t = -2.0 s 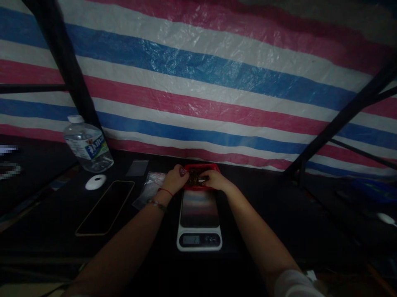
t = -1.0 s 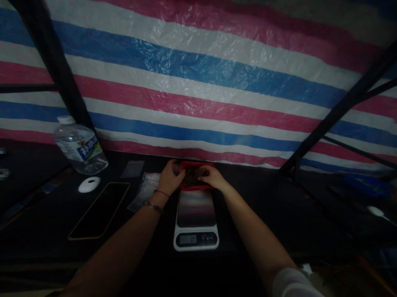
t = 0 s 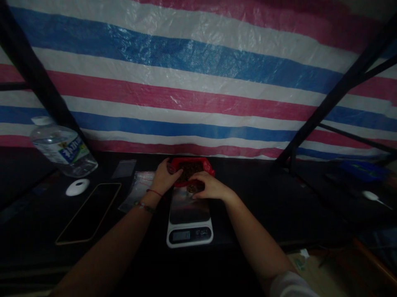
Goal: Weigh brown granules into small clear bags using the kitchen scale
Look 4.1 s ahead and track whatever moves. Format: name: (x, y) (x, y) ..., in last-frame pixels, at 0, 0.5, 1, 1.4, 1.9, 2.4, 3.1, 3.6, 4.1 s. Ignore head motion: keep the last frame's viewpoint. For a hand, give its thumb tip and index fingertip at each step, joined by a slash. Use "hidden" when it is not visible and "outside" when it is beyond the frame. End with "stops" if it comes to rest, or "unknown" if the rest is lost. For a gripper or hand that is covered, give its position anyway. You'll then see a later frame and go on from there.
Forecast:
small clear plastic cup: (194, 187) (191, 191) (191, 191) (191, 191) (192, 190) (198, 174) (193, 173) (192, 185) (189, 194)
small clear zip bag: (171, 167) (169, 167) (167, 165) (172, 168) (173, 167) (181, 173) (184, 177) (178, 177) (170, 177)
left hand: (181, 170)/(171, 159) (179, 169)/(171, 168) (178, 167)/(167, 161) (182, 170)/(174, 161) (182, 170)/(176, 159) (189, 178)/(186, 166) (194, 181)/(192, 169) unknown
right hand: (193, 198)/(188, 182) (204, 170)/(202, 170) (206, 168)/(204, 170) (205, 169)/(203, 170) (192, 200)/(188, 181) (195, 182)/(193, 166) (195, 178)/(194, 166) (192, 192)/(186, 176) (184, 176)/(179, 166)

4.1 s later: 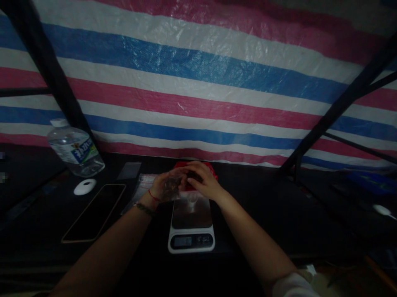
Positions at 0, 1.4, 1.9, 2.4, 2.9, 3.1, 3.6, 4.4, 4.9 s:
small clear zip bag: (174, 181) (188, 177) (189, 176) (189, 178) (190, 179) (190, 178) (188, 177) (237, 187) (237, 187)
stack of empty clear zip bags: (140, 191) (140, 191) (140, 191) (140, 191) (140, 191) (140, 191) (140, 191) (140, 191) (149, 188)
left hand: (170, 171)/(186, 173) (185, 171)/(184, 171) (185, 170)/(184, 171) (188, 174)/(189, 174) (188, 175)/(189, 174) (188, 175)/(189, 175) (184, 173)/(187, 171) (167, 166)/(167, 168) (157, 193)/(152, 182)
right hand: (188, 181)/(183, 170) (195, 172)/(195, 171) (196, 171)/(195, 173) (192, 174)/(192, 175) (191, 174)/(190, 176) (191, 174)/(192, 176) (193, 173)/(193, 172) (210, 176)/(206, 177) (195, 192)/(193, 186)

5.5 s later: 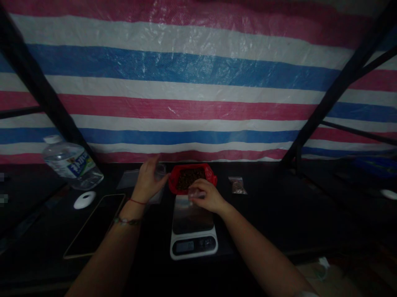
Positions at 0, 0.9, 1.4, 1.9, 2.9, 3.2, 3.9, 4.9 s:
small clear plastic cup: (194, 196) (196, 188) (195, 188) (194, 191) (197, 176) (191, 179) (185, 178) (196, 178)
small clear zip bag: (160, 171) (188, 178) (187, 180) (188, 189) (174, 177) (173, 177) (170, 176) (166, 177)
stack of empty clear zip bags: (154, 195) (158, 185) (159, 181) (151, 180) stops
right hand: (190, 199)/(189, 191) (195, 188)/(192, 182) (195, 189)/(191, 184) (191, 194)/(189, 187) (200, 178)/(196, 175) (192, 180)/(188, 177) (184, 184)/(181, 179) (197, 184)/(191, 179)

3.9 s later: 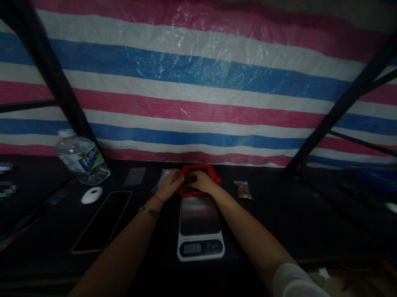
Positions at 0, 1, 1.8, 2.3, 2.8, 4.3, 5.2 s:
small clear plastic cup: (192, 179) (203, 180) (194, 183) (199, 177) (205, 179) (201, 202) (201, 198)
small clear zip bag: (177, 176) (173, 177) (178, 181) (176, 178) (176, 177) (199, 189) (189, 179)
left hand: (184, 178)/(183, 174) (181, 181)/(179, 176) (188, 189)/(188, 177) (186, 183)/(183, 176) (185, 182)/(182, 172) (203, 194)/(208, 179) (196, 186)/(192, 168)
right hand: (190, 185)/(187, 180) (203, 186)/(197, 181) (194, 189)/(190, 185) (196, 183)/(195, 172) (201, 186)/(200, 175) (201, 190)/(197, 190) (202, 208)/(197, 187)

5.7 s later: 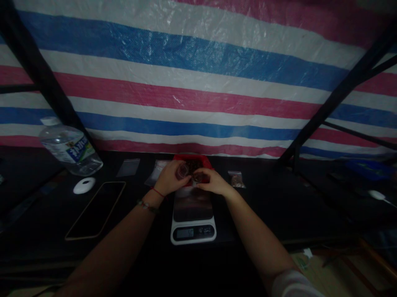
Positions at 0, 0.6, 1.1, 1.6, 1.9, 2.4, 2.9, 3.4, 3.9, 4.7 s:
small clear plastic cup: (197, 178) (197, 173) (194, 173) (196, 171) (199, 170) (193, 174) (189, 174) (190, 170) stops
small clear zip bag: (182, 171) (188, 175) (188, 177) (169, 167) (167, 167) (173, 171) (172, 171) stops
left hand: (189, 176)/(186, 165) (196, 183)/(191, 172) (199, 183)/(196, 173) (178, 169)/(174, 163) (174, 168)/(172, 165) (179, 174)/(179, 167) stops
right hand: (197, 186)/(193, 174) (196, 180)/(195, 170) (198, 177)/(193, 163) (199, 178)/(194, 166) (202, 174)/(196, 168) (196, 178)/(189, 174) (189, 180)/(185, 177) (187, 176)/(185, 168) (191, 174)/(188, 171) (189, 174)/(184, 170)

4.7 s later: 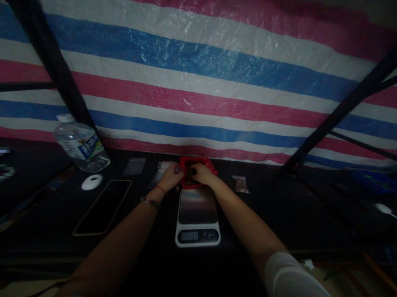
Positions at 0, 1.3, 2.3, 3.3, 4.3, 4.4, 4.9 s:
small clear plastic cup: (192, 172) (194, 173) (192, 176) (198, 172) (198, 191) stops
small clear zip bag: (177, 169) (174, 168) (179, 173) (176, 169) (186, 172) stops
left hand: (183, 173)/(181, 169) (181, 171)/(180, 167) (184, 180)/(185, 173) (185, 170)/(181, 168) (193, 177)/(191, 164) stops

